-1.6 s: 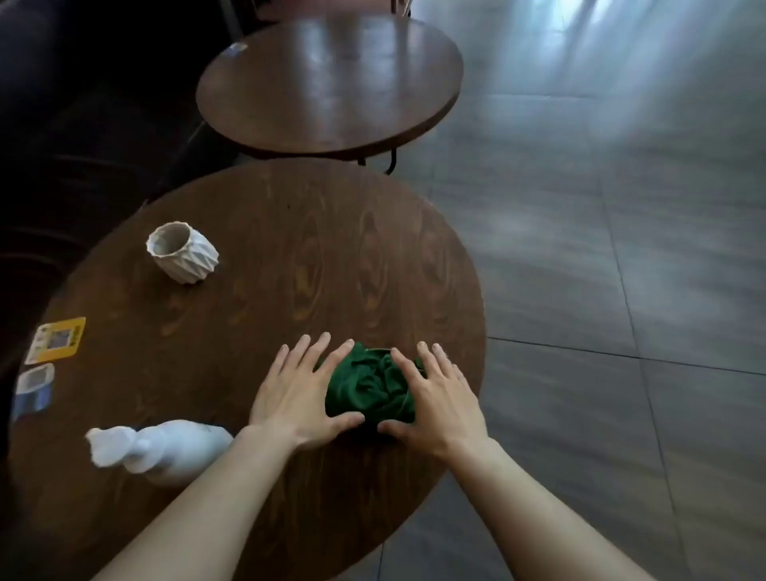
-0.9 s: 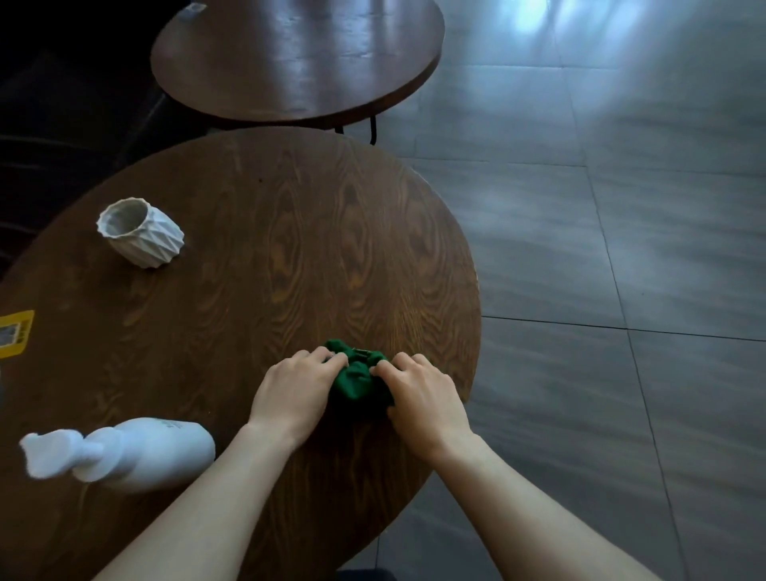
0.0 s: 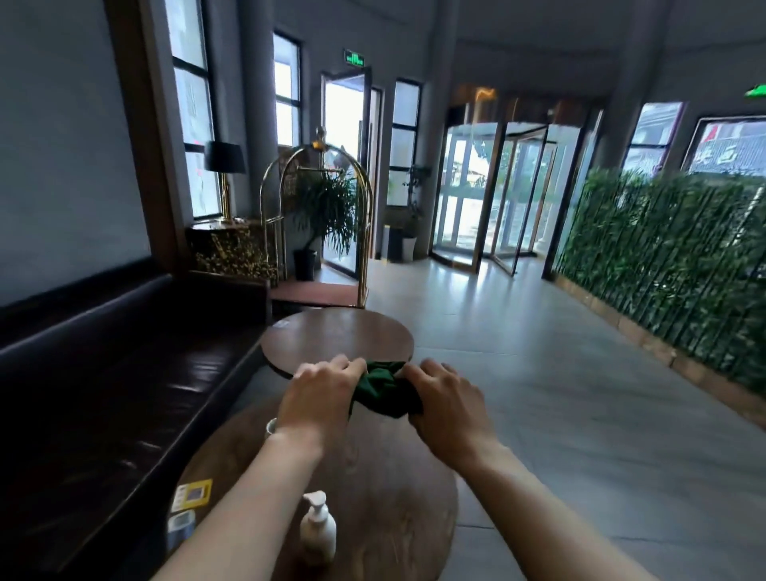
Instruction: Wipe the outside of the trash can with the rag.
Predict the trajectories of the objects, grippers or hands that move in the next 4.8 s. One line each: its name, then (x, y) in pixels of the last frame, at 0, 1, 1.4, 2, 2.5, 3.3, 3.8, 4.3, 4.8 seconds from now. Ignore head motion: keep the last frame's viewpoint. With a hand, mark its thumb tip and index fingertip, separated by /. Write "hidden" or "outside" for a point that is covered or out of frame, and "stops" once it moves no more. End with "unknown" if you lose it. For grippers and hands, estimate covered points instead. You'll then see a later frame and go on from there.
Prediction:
green rag: (384, 389) (472, 520) outside outside outside outside outside outside outside
left hand: (342, 383)/(364, 366) (418, 532)/(437, 492) outside/(424, 558) outside outside outside outside outside outside
right hand: (412, 402)/(399, 371) (501, 532)/(485, 481) outside/(481, 546) outside outside outside outside outside outside

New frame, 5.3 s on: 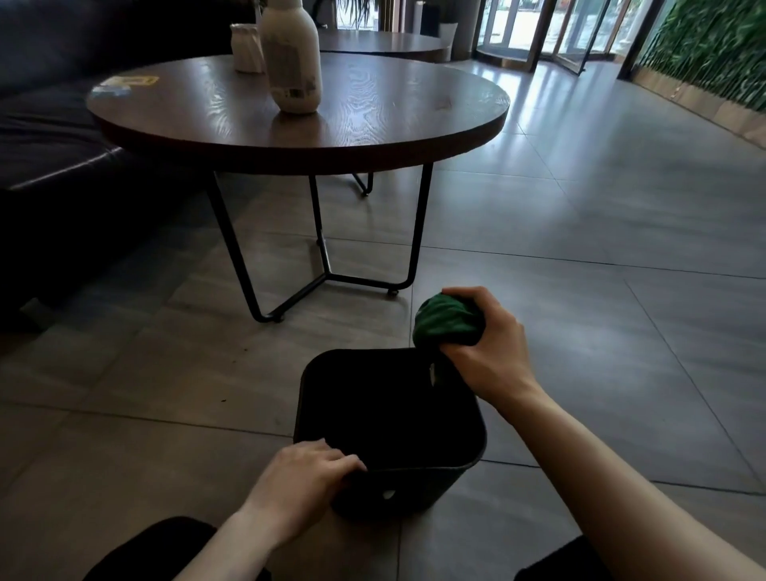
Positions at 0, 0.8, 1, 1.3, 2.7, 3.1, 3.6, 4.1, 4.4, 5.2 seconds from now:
green rag: (448, 323) (435, 352) (420, 372) (379, 379) (406, 437) (376, 413) (398, 374) (388, 399) (412, 451) (390, 402)
left hand: (354, 477)/(372, 459) (354, 410)/(358, 341) (347, 418)/(355, 334) (334, 396)/(358, 329) (336, 407)/(357, 329) (341, 402)/(362, 329) (344, 398)/(361, 333) (343, 404)/(363, 334) (338, 402)/(364, 333) (346, 405)/(365, 333)
right hand: (445, 344)/(444, 295) (428, 373)/(432, 327) (418, 395)/(420, 347) (358, 405)/(360, 361) (383, 477)/(365, 461) (386, 427)/(365, 391) (362, 397)/(383, 366) (389, 420)/(381, 419) (373, 485)/(369, 486) (396, 424)/(388, 427)

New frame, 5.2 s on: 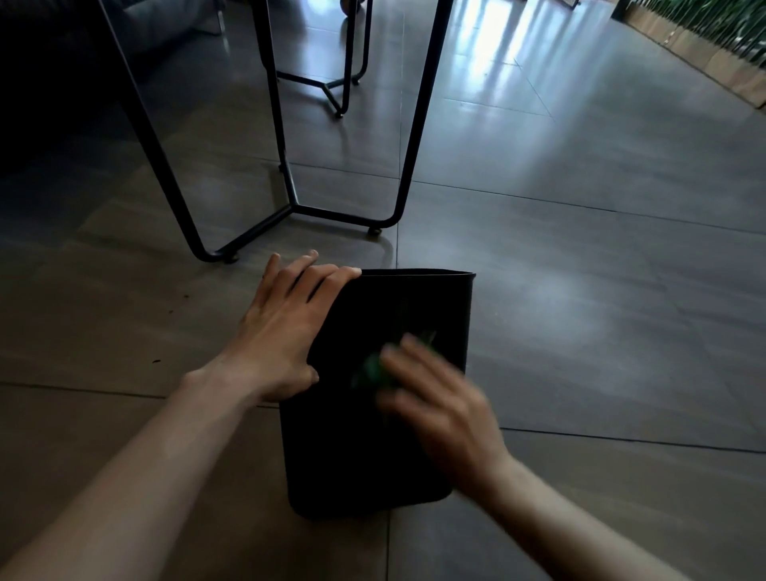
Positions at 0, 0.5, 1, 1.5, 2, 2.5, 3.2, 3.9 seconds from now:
green rag: (390, 367) (398, 416) (405, 413) (402, 427) (417, 501) (574, 343) (523, 386) (439, 309)
black trash can: (373, 392) (379, 393) (378, 392) (379, 393) (378, 396) (375, 409) (361, 412) (337, 413)
left hand: (327, 372)/(356, 267) (324, 371)/(360, 269) (332, 368)/(364, 268) (324, 369)/(365, 271) (329, 370)/(363, 268) (320, 365)/(356, 283) (283, 325)/(309, 246) (340, 309)/(356, 252)
right hand: (400, 397)/(387, 401) (395, 456)/(388, 456) (403, 453)/(398, 454) (399, 464)/(392, 467) (403, 535)/(397, 533) (551, 280)/(558, 304) (458, 345)/(455, 333) (442, 242)/(451, 230)

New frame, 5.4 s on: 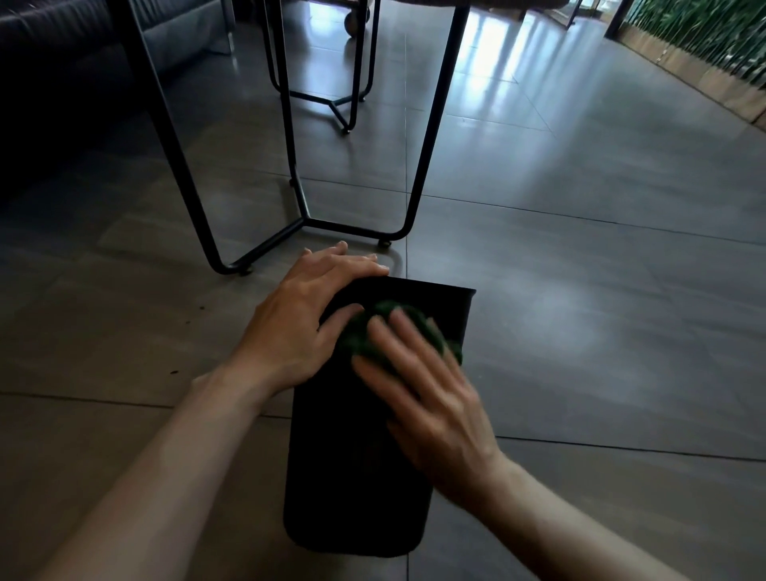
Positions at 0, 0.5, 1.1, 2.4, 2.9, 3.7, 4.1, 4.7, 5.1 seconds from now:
green rag: (397, 338) (403, 328) (402, 393) (415, 398) (421, 427) (415, 345) (409, 316) (416, 326) (421, 335)
right hand: (379, 385)/(363, 348) (393, 370)/(382, 336) (385, 440)/(365, 423) (418, 434)/(393, 422) (428, 457)/(398, 443) (397, 392)/(384, 373) (406, 351)/(393, 328) (414, 361)/(403, 340) (426, 370)/(416, 348)

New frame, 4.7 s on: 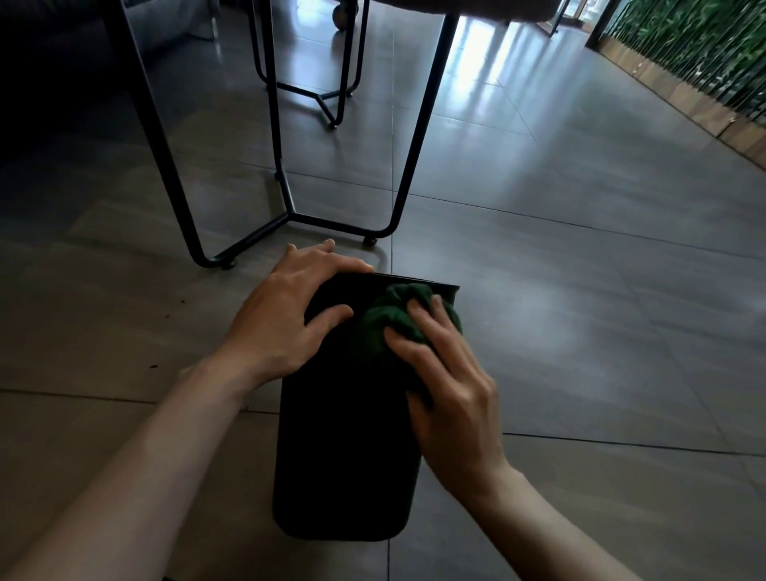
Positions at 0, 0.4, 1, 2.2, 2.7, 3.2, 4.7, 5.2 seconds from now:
green rag: (405, 321) (409, 330) (492, 414) (511, 387) (447, 338) (407, 382) (422, 349) (406, 401)
black trash can: (356, 405) (354, 408) (348, 410) (374, 406) (358, 404) (358, 405) (361, 401) (364, 401)
left hand: (350, 306)/(369, 262) (351, 308)/(371, 264) (334, 307)/(354, 263) (355, 331)/(358, 260) (321, 349)/(347, 287) (318, 345)/(346, 285) (325, 340)/(355, 283) (323, 336)/(356, 283)
right hand: (403, 355)/(392, 335) (413, 364)/(404, 343) (490, 411)/(493, 377) (425, 326)/(433, 325) (400, 320)/(403, 279) (341, 426)/(329, 379) (421, 331)/(452, 326) (321, 457)/(354, 365)

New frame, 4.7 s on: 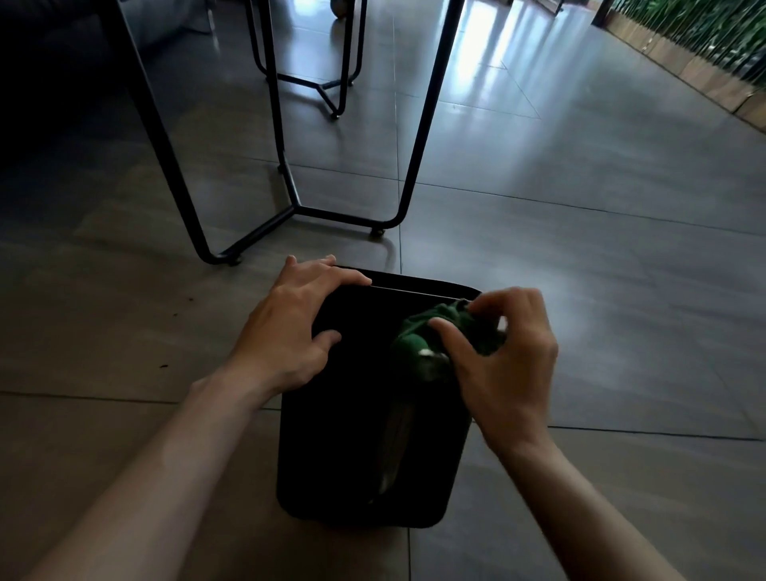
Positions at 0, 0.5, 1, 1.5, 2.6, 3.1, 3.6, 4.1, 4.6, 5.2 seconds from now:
green rag: (440, 341) (424, 396) (430, 351) (434, 324) (433, 304) (436, 312) (408, 353) (396, 390) (417, 426) (421, 367)
left hand: (337, 334)/(366, 274) (335, 330)/(368, 274) (334, 329)/(362, 270) (332, 325)/(355, 265) (330, 330)/(350, 272) (332, 333)/(355, 273) (337, 334)/(361, 272) (335, 336)/(363, 276) stops
right hand: (438, 322)/(472, 315) (337, 456)/(367, 360) (398, 375)/(400, 330) (441, 351)/(435, 307) (438, 337)/(442, 289) (438, 349)/(444, 305) (422, 384)/(413, 344) (402, 415)/(374, 396) (401, 467)/(378, 460) (434, 396)/(409, 374)

